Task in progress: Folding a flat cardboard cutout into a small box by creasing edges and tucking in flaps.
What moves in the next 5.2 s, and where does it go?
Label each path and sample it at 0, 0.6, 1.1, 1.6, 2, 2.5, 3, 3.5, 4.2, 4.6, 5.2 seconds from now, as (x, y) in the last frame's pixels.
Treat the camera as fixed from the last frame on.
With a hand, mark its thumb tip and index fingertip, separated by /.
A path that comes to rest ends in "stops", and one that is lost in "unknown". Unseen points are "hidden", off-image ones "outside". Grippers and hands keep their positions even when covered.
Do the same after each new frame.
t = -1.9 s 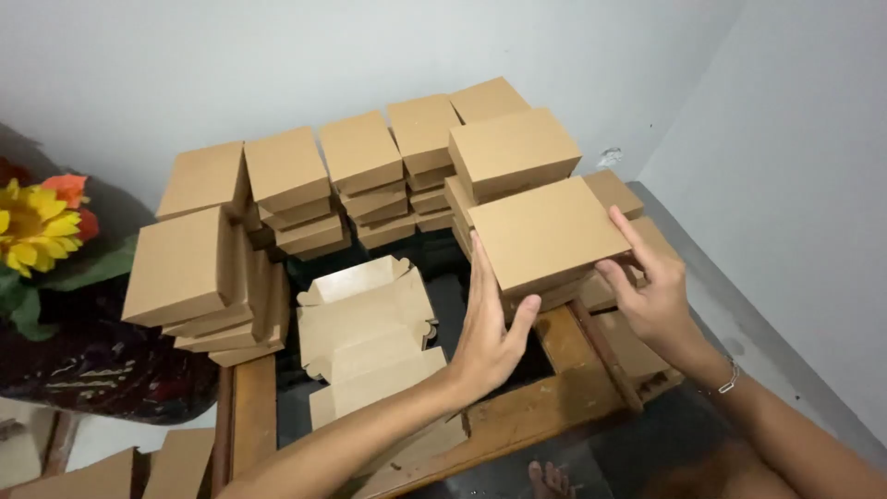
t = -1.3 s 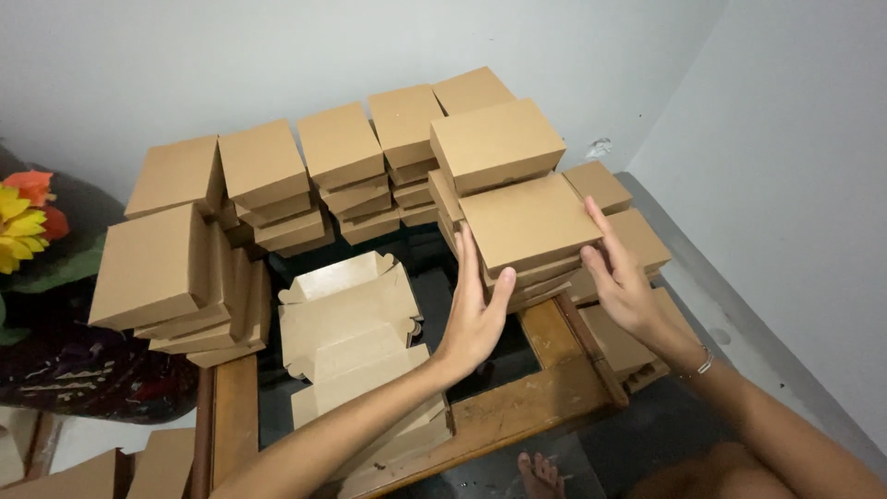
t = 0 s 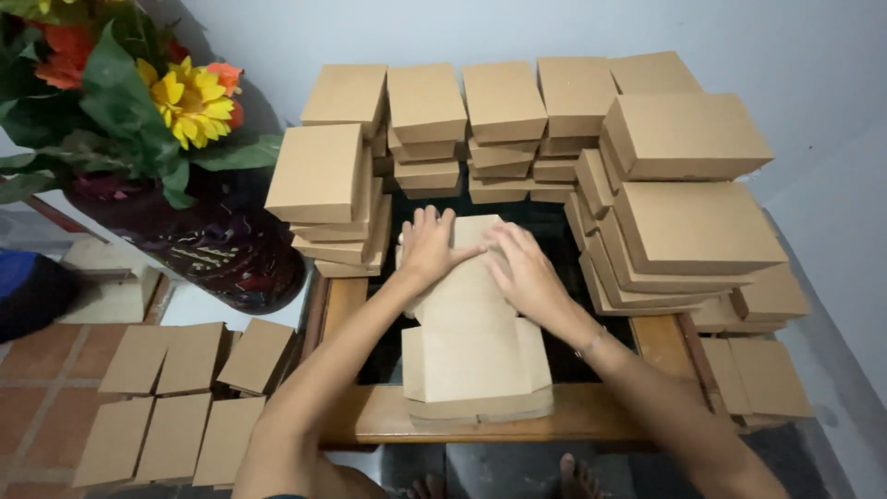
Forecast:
left hand: (484, 253)/(453, 224) (466, 247)/(467, 223) (464, 248)/(467, 221) (451, 250)/(465, 225) (427, 252)/(447, 231) (420, 241)/(439, 231) (419, 244)/(425, 248) (423, 246)/(427, 254) (439, 257)/(444, 255) (437, 257)/(439, 254) (464, 279)/(461, 267)
right hand: (487, 263)/(484, 241) (492, 245)/(493, 221) (488, 249)/(487, 220) (493, 249)/(490, 223) (500, 245)/(496, 218) (507, 246)/(504, 229) (509, 246)/(501, 244) (509, 249)/(500, 250) (501, 259)/(491, 262) (495, 273)/(491, 262) (501, 260)/(497, 265)

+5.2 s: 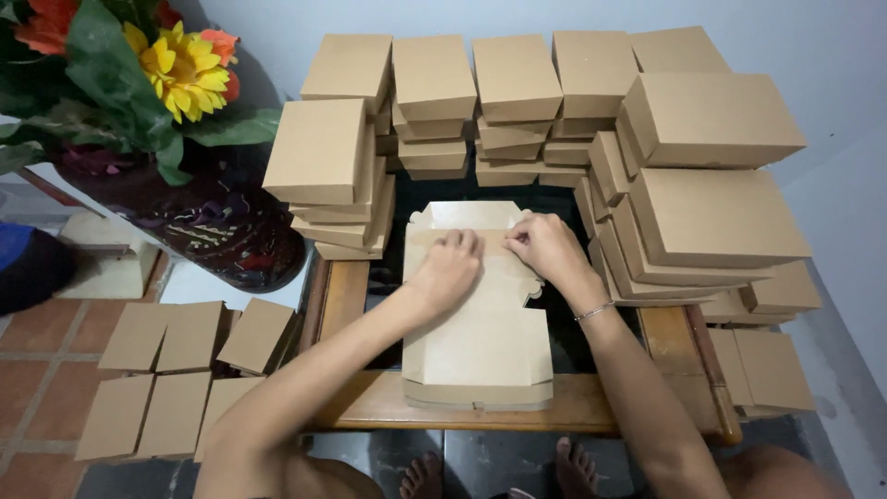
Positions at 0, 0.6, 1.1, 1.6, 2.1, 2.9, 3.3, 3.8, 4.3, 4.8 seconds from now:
left hand: (471, 261)/(468, 249) (536, 316)/(534, 269) (536, 317)/(537, 269) (535, 316)/(532, 276) (528, 313)/(531, 272) (531, 311)/(530, 271) (528, 312)/(530, 269) (529, 323)/(541, 281) (529, 324)/(542, 286) (527, 326)/(529, 296)
right hand: (511, 243)/(506, 248) (513, 236)/(509, 236) (494, 234)/(499, 225) (462, 232)/(469, 225) (439, 230)/(444, 230) (487, 234)/(489, 233) (503, 235)/(508, 234) (504, 234)/(507, 233) (479, 231)/(481, 230) (440, 231)/(444, 231)

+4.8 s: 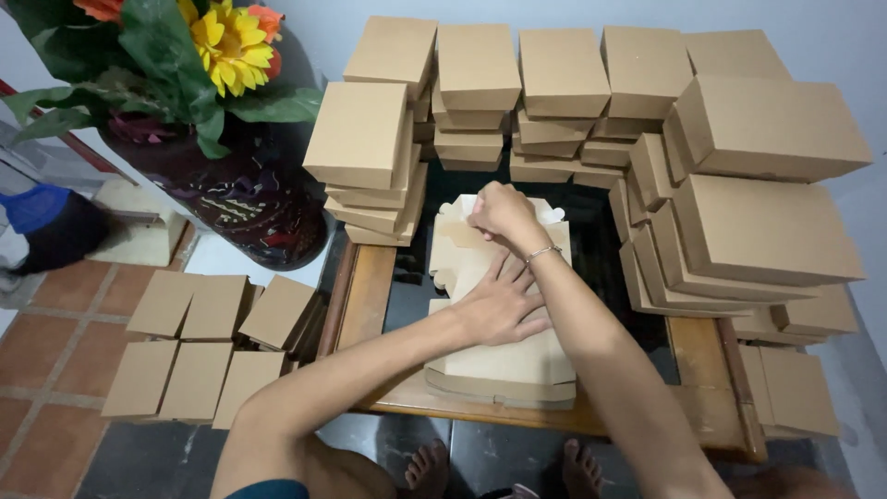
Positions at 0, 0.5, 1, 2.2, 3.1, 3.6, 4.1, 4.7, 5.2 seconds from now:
flat cardboard box cutout: (499, 305) (501, 305) (501, 305) (500, 303) (499, 301) (500, 298) (503, 297) (500, 292) (501, 279)
left hand: (553, 327)/(557, 297) (559, 326)/(563, 291) (558, 325)/(569, 283) (498, 300)/(487, 249) (529, 261)/(537, 232) (515, 228)/(528, 227) (523, 214)/(523, 228) (500, 223)/(503, 220) (505, 191)/(505, 203)
right hand: (470, 224)/(473, 225) (488, 225)/(501, 226) (525, 231)/(549, 232) (543, 231)/(561, 241) (558, 224)/(562, 236) (555, 222)/(566, 224) (534, 244)/(570, 199) (595, 202)/(551, 224) (598, 213)/(565, 241)

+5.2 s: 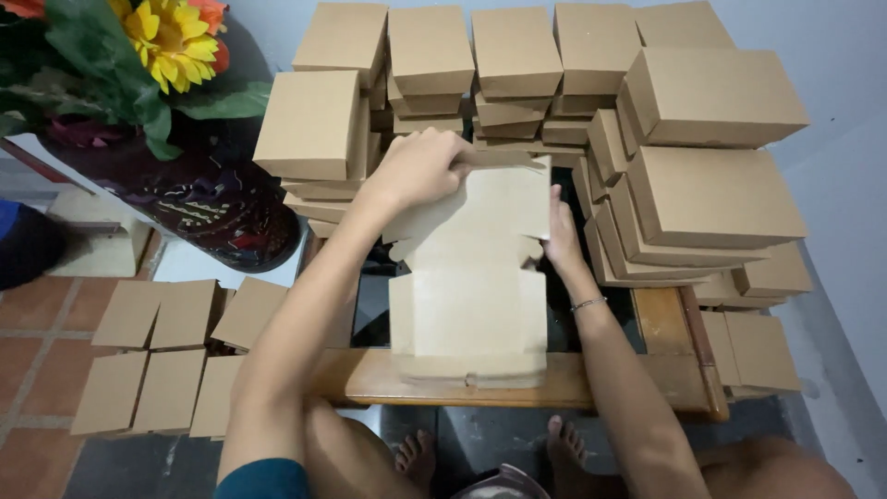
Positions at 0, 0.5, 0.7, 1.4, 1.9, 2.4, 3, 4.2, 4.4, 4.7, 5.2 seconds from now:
left hand: (462, 171)/(463, 182) (468, 184)/(483, 179) (469, 171)/(482, 167) (470, 208)/(467, 204) (510, 207)/(495, 216) (516, 230)/(509, 219) (514, 260)/(516, 227) (516, 294)/(524, 247) (515, 295)/(525, 248) (514, 297)/(522, 251) (513, 296)/(520, 257)
right hand: (561, 189)/(531, 219) (526, 198)/(555, 170) (519, 199)/(529, 204) (457, 272)/(462, 236) (458, 284)/(468, 251) (451, 291)/(461, 250) (463, 330)/(451, 290) (505, 225)/(508, 223) (500, 222)/(503, 224) (475, 224)/(480, 225) (451, 225)/(458, 226)

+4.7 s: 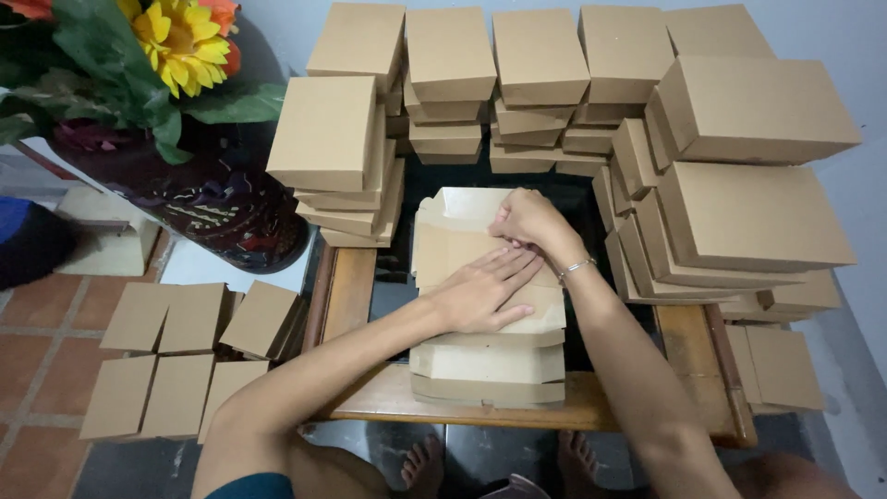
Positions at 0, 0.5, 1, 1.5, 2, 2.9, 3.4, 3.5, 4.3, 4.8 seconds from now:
left hand: (533, 314)/(541, 264) (531, 312)/(538, 270) (536, 319)/(528, 279) (538, 322)/(544, 262) (538, 323)/(545, 261) (535, 319)/(525, 283) (537, 321)/(533, 276) (537, 323)/(537, 270) (523, 318)/(502, 243) (515, 322)/(501, 243)
right hand: (491, 234)/(496, 235) (467, 235)/(474, 236) (460, 232)/(473, 234) (519, 229)/(532, 233) (533, 231)/(548, 232) (449, 233)/(475, 217) (468, 235)/(499, 218) (474, 235)/(509, 218) (518, 235)/(545, 240) (539, 218)/(556, 234)

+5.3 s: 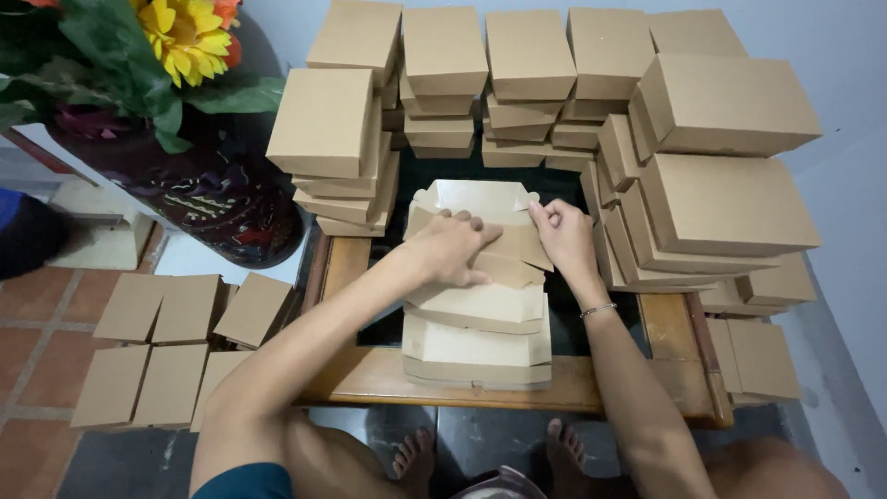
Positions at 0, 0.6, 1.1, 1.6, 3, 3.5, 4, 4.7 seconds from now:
flat cardboard box cutout: (477, 269) (480, 262) (480, 251) (481, 249) (482, 264) stops
left hand: (489, 281)/(497, 233) (482, 223)/(490, 215) (468, 211)/(476, 207) (482, 228)/(483, 226) (511, 316)/(510, 249) (526, 337)/(537, 255) (527, 337)/(539, 263) (533, 321)/(535, 269)
right hand: (533, 206)/(540, 225) (584, 192)/(569, 193) (483, 244)/(488, 242) (477, 263)/(481, 240) (507, 223)/(502, 221) (514, 223)/(510, 224) (475, 220)/(481, 217) (438, 224)/(462, 216)

